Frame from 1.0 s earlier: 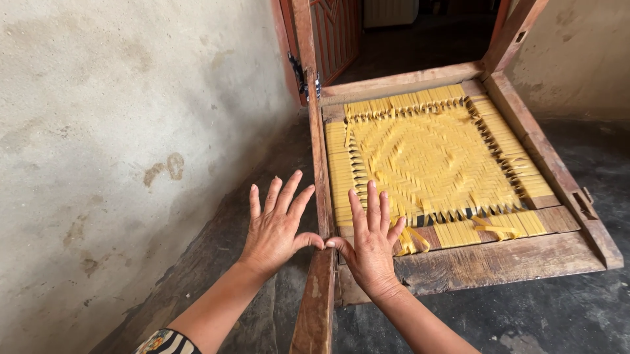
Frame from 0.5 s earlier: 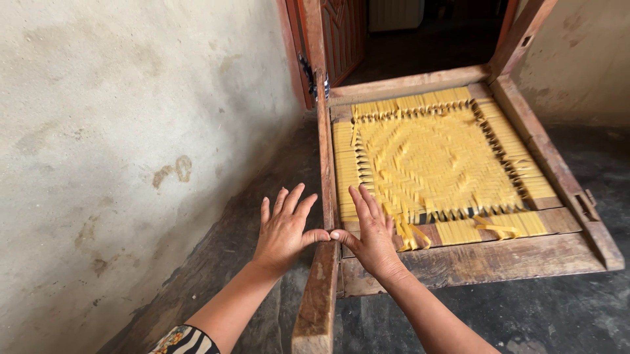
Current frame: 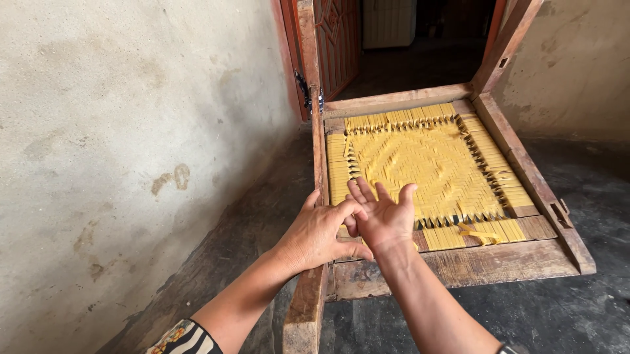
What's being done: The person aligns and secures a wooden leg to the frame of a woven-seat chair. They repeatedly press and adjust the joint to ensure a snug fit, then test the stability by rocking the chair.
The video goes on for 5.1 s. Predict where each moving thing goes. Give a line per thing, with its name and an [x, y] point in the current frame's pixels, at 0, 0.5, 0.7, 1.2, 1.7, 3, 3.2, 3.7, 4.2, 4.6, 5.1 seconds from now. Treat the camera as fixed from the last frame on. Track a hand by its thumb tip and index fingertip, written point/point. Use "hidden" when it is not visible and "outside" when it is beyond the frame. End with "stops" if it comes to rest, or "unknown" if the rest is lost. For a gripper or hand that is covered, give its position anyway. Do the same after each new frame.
wooden chair leg: [307, 298] [307, 298] [307, 298] [307, 298] [313, 301] [310, 295] [311, 294] [310, 296] [309, 296] [308, 297] [317, 280]
left hand: [366, 257]/[357, 220] [370, 256]/[364, 230] [364, 245]/[364, 234] [320, 223]/[314, 216] [327, 229]/[326, 230] [317, 235]/[324, 244] [319, 234]/[325, 245] [322, 221]/[331, 239] [323, 217]/[325, 233] [322, 217]/[326, 232] [296, 267]/[309, 219]
right hand: [417, 187]/[377, 184] [418, 204]/[364, 198] [419, 210]/[360, 199] [335, 263]/[338, 219] [319, 284]/[324, 237] [316, 279]/[324, 234] [316, 279]/[324, 234] [317, 279]/[323, 234] [315, 278]/[323, 235] [313, 280]/[321, 234] [390, 199]/[350, 199]

